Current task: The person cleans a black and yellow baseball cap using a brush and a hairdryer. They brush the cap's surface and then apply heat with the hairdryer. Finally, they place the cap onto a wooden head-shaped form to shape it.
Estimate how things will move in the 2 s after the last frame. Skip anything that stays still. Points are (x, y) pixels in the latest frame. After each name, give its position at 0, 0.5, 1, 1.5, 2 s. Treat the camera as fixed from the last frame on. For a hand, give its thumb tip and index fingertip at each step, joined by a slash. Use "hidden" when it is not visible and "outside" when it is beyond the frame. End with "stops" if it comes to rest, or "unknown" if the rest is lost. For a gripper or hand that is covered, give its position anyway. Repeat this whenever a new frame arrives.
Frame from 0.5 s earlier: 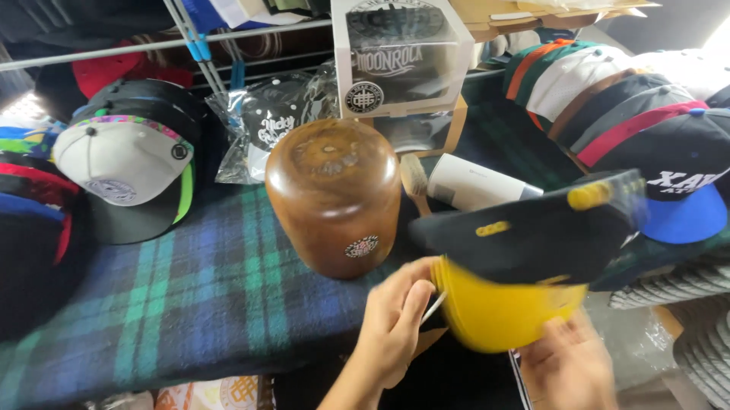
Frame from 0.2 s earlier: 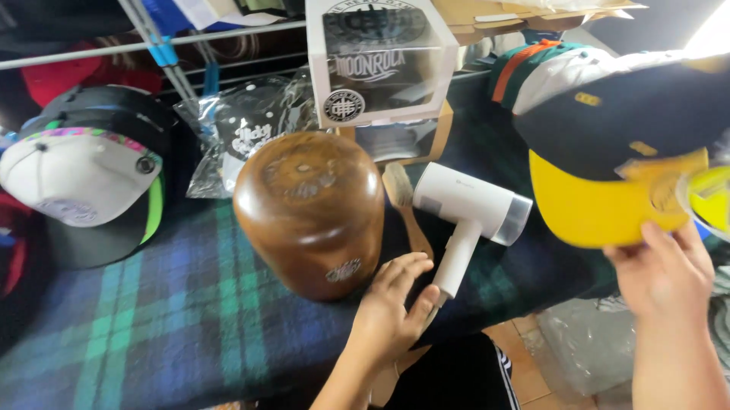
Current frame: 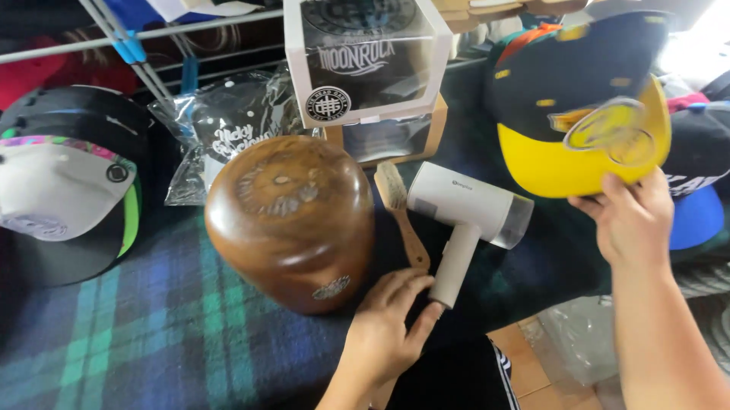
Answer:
black and yellow baseball cap: (579, 105) (494, 85) (483, 86) (467, 90) (464, 94)
left hand: (436, 305)/(430, 279) (428, 297)/(430, 283) (429, 295)/(430, 284) (429, 287)/(432, 278) (430, 288)/(431, 281)
right hand: (606, 174)/(618, 151) (519, 130)/(522, 117) (509, 118)/(510, 114) (489, 122)/(498, 108) (466, 143)/(472, 125)

